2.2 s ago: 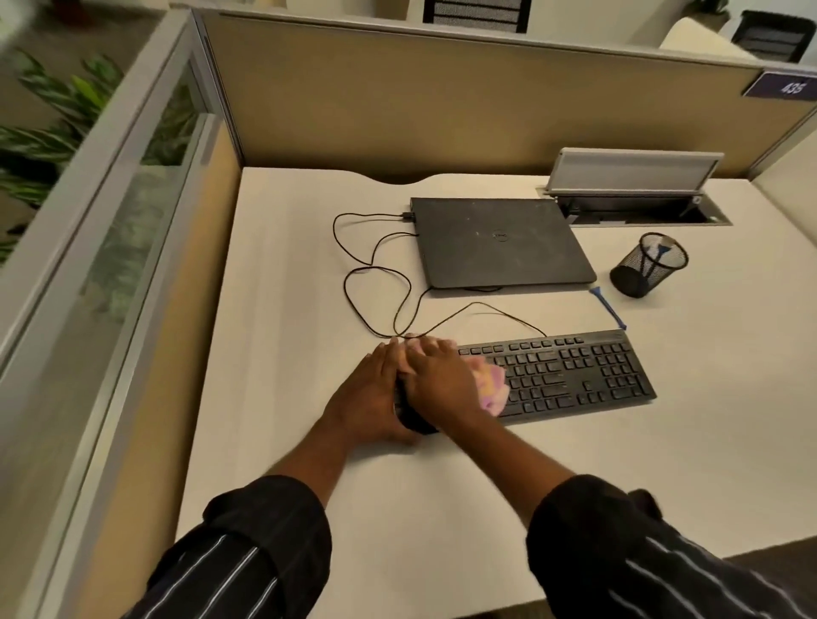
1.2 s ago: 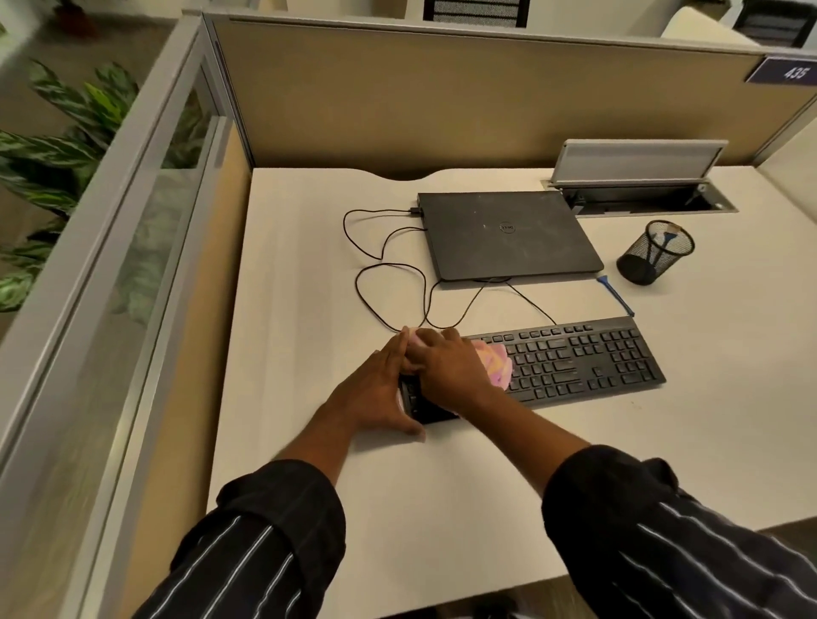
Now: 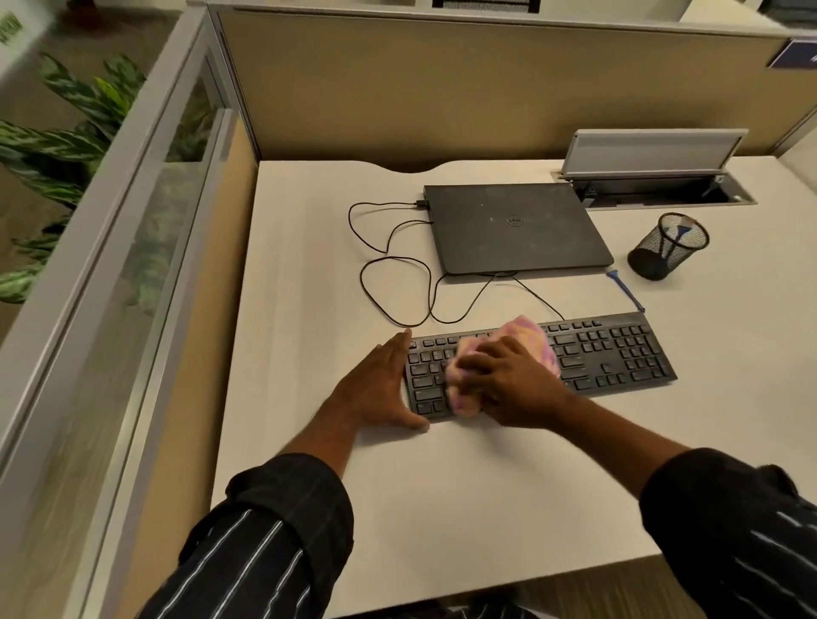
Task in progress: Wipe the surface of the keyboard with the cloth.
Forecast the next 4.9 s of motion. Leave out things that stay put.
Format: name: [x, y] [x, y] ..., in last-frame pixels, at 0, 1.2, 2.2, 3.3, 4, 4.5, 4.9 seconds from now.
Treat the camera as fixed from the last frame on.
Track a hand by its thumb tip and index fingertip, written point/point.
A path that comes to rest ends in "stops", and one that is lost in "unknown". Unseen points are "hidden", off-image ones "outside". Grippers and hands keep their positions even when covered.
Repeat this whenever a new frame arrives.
pink and yellow striped cloth: [506, 360] [481, 377] [551, 399] [484, 398] [510, 375] [533, 399] [553, 394]
left hand: [432, 424]/[405, 326] [435, 417]/[406, 326] [432, 421]/[411, 325] [433, 416]/[411, 325] [433, 419]/[414, 325] [446, 419]/[423, 324] [445, 418]/[424, 326]
right hand: [481, 406]/[456, 385] [445, 416]/[428, 405] [489, 412]/[488, 394] [415, 377]/[422, 375] [469, 417]/[450, 405] [471, 366]/[473, 356] [512, 354]/[517, 341]

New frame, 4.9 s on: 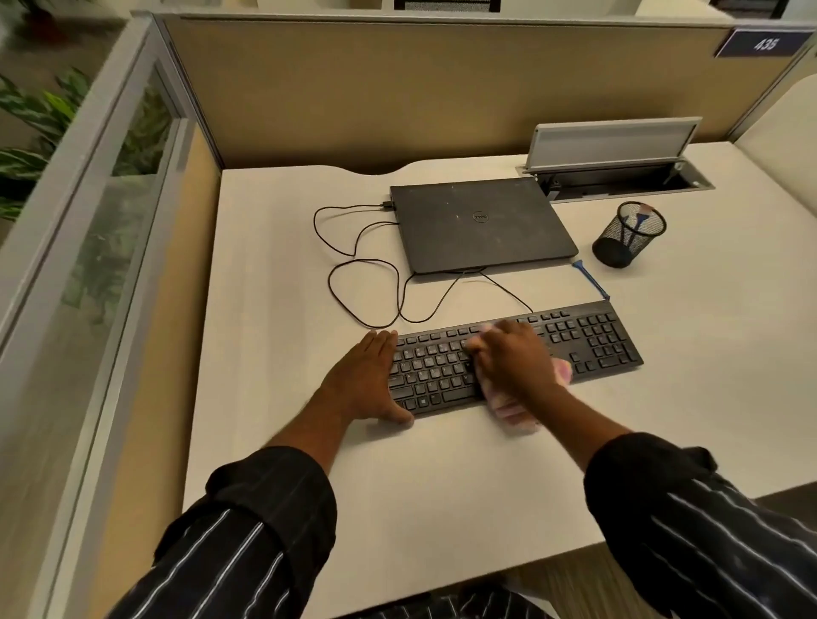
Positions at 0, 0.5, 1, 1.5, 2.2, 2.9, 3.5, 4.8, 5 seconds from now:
pink and yellow striped cloth: [522, 385] [460, 385] [567, 380] [448, 420] [455, 445] [516, 434] [553, 427] [599, 390] [617, 394]
left hand: [416, 417]/[392, 327] [417, 416]/[394, 331] [417, 418]/[394, 328] [414, 408]/[391, 329] [416, 397]/[397, 324] [465, 397]/[449, 322] [522, 388]/[512, 313] [555, 384]/[529, 312] [554, 384]/[530, 313]
right hand: [480, 349]/[485, 336] [399, 374]/[403, 365] [553, 320]/[552, 338] [397, 393]/[401, 376] [413, 400]/[419, 386] [450, 388]/[454, 368] [509, 376]/[508, 368] [567, 346]/[557, 339] [570, 372]/[557, 362]

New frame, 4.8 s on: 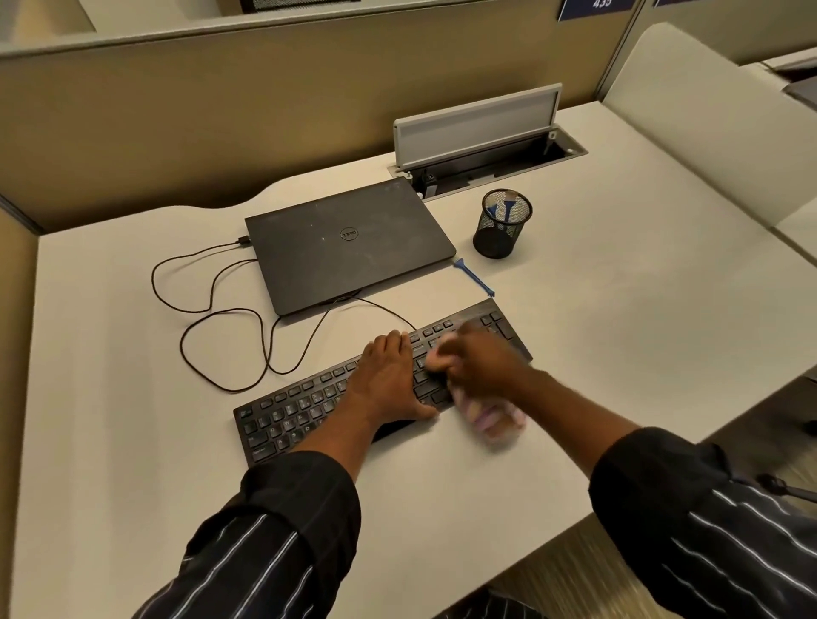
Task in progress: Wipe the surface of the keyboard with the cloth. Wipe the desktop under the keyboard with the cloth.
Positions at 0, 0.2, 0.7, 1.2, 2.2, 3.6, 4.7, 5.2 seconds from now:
black keyboard: [389, 382] [389, 382] [389, 382] [389, 382] [389, 382] [389, 382] [397, 350] [387, 343]
pink and yellow striped cloth: [485, 405] [501, 406] [512, 398] [518, 356] [528, 408] [540, 411] [581, 344] [565, 347]
left hand: [442, 408]/[407, 333] [441, 408]/[408, 335] [460, 402]/[420, 319] [469, 397]/[430, 325] [469, 398]/[431, 333] [473, 397]/[436, 329] [434, 387]/[391, 302] [427, 382]/[387, 293]
right hand: [445, 366]/[438, 358] [451, 394]/[440, 383] [474, 354]/[469, 334] [507, 305]/[502, 309] [474, 388]/[460, 381] [505, 349]/[512, 351] [535, 337]/[532, 310] [527, 337]/[523, 318]

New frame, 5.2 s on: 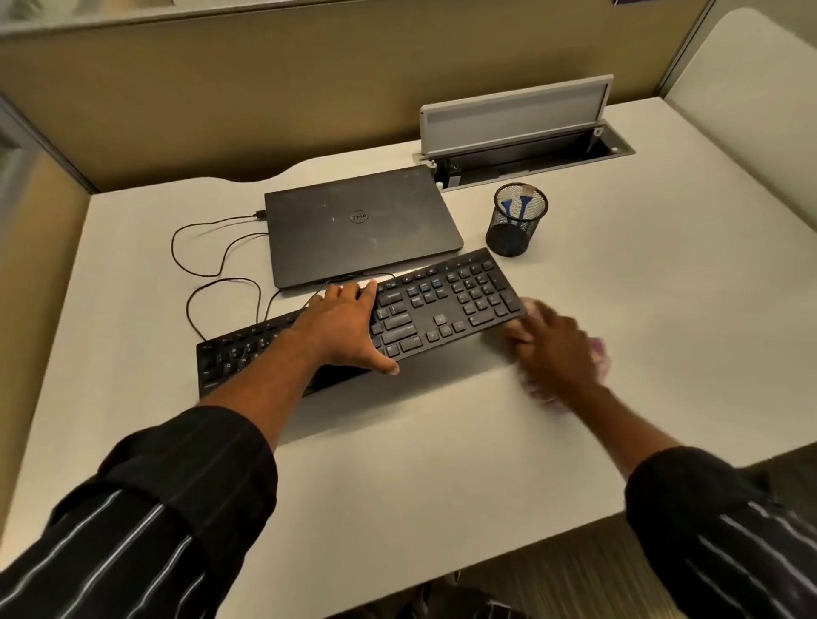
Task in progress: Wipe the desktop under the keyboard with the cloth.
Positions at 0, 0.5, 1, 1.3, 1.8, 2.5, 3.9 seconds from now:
black keyboard: [368, 327] [354, 333] [324, 340] [301, 342] [268, 358] [259, 371] [264, 361]
pink and yellow striped cloth: [559, 357] [476, 401] [450, 408] [456, 400] [365, 425] [325, 415] [333, 410]
left hand: [398, 370]/[375, 277] [379, 380]/[361, 284] [351, 390]/[333, 288] [328, 392]/[311, 288] [293, 410]/[281, 302] [290, 418]/[267, 311] [301, 406]/[260, 302]
right hand: [518, 340]/[520, 321] [429, 392]/[439, 389] [397, 394]/[416, 403] [409, 391]/[418, 385] [329, 428]/[338, 428] [301, 421]/[315, 427] [311, 441]/[277, 409]

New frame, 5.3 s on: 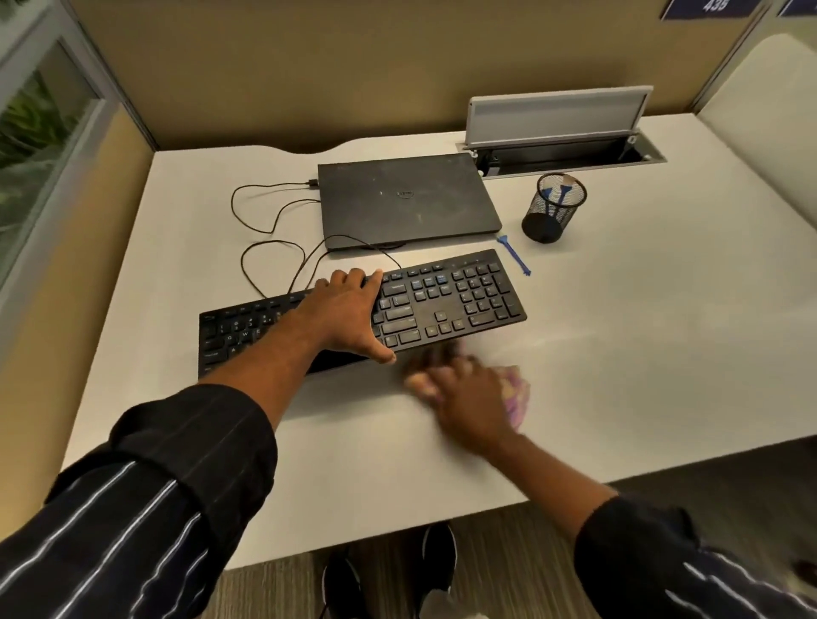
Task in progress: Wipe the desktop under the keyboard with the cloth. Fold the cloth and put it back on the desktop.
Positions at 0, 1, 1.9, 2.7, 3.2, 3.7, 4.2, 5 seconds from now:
black keyboard: [365, 316] [385, 325] stops
pink and yellow striped cloth: [477, 392] [466, 404] [501, 384] [356, 502] [511, 429] [401, 475] [421, 434] [576, 329]
left hand: [393, 360]/[379, 267] [423, 357]/[407, 276] [348, 418]/[340, 378] [313, 441]/[326, 395] [344, 436]/[346, 396] [333, 421]/[337, 387] [374, 391]/[363, 373] [572, 289]/[561, 294]
right hand: [430, 397]/[431, 384] [449, 425]/[429, 382] [457, 392]/[458, 362] [326, 566]/[284, 539] [468, 427]/[468, 392] [354, 500]/[337, 459] [395, 441]/[382, 402] [589, 299]/[583, 298]

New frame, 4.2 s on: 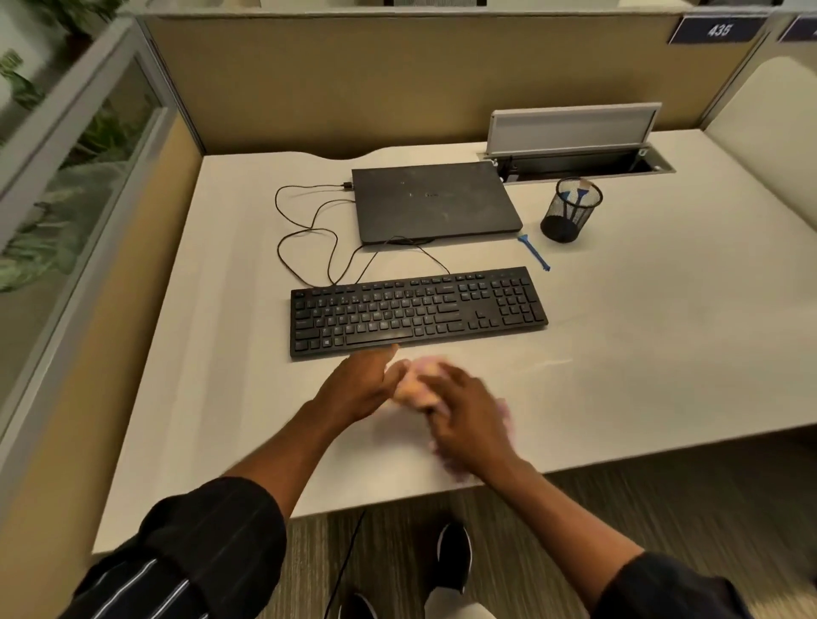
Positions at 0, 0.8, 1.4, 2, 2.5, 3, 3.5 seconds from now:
pink and yellow striped cloth: [451, 408] [593, 318] [590, 327] [581, 333] stops
small blue brush: [534, 251] [534, 251] [534, 251] [534, 251] [535, 255] [579, 177] [569, 189]
left hand: [413, 360]/[399, 350] [591, 276]/[581, 282] [566, 265]/[550, 275] [512, 232]/[517, 237] [520, 229]/[523, 236] [570, 148]/[569, 162] [558, 169]/[563, 181]
right hand: [432, 404]/[419, 371] [607, 286]/[601, 287] [588, 286]/[605, 288] [536, 231]/[533, 237] [529, 235]/[521, 240] [577, 152]/[572, 155] [566, 170]/[563, 174]

